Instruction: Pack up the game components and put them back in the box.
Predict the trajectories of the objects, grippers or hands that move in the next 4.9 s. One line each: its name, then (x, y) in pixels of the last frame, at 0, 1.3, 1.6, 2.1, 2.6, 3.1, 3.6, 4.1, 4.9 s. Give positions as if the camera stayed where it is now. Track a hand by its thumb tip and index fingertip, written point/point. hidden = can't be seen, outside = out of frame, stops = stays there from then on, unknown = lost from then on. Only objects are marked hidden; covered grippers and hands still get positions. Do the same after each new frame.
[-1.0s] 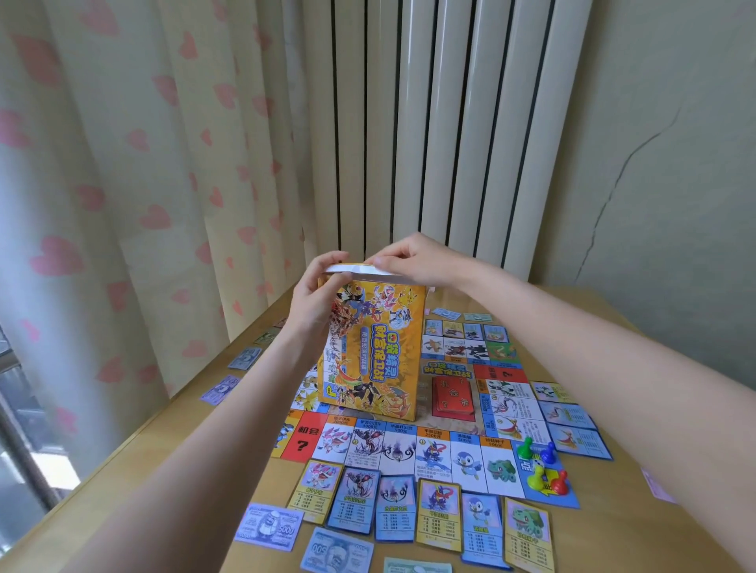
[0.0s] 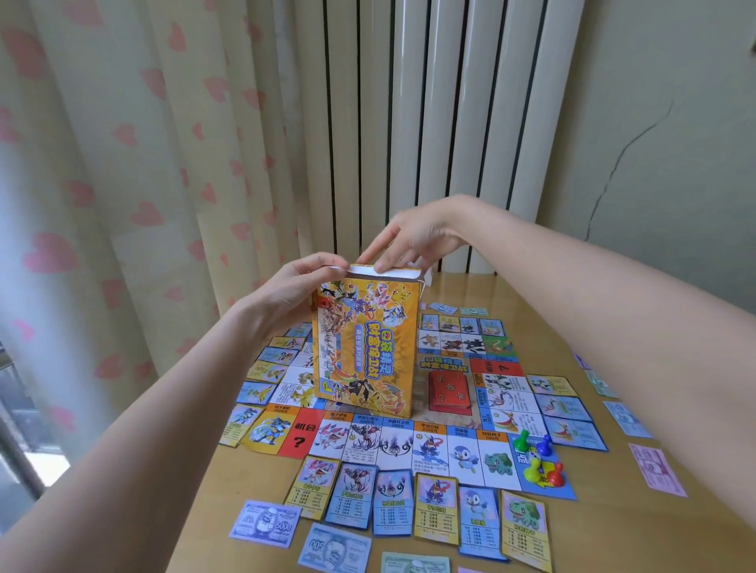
yellow game box: (367, 343) (368, 341) (369, 341) (504, 232) (527, 291) (520, 292) stops
clear plastic wrapping with white label: hidden hidden hidden (414, 263) (422, 261) (407, 264) (400, 261) (404, 176) (273, 254)
left hand: (349, 271)/(350, 275) (333, 262)/(349, 261) (332, 268)/(341, 272) (400, 256)/(411, 254) (423, 275)/(436, 278) (384, 281)/(398, 284) (381, 281)/(377, 284) (373, 178)/(372, 187) (216, 249)/(222, 237)
right hand: (376, 274)/(358, 269) (381, 288)/(362, 258) (381, 294)/(357, 264) (540, 238)/(544, 240) (548, 289)/(553, 289) (436, 277)/(430, 275) (423, 261)/(427, 264) (426, 148)/(419, 165) (327, 252)/(338, 241)

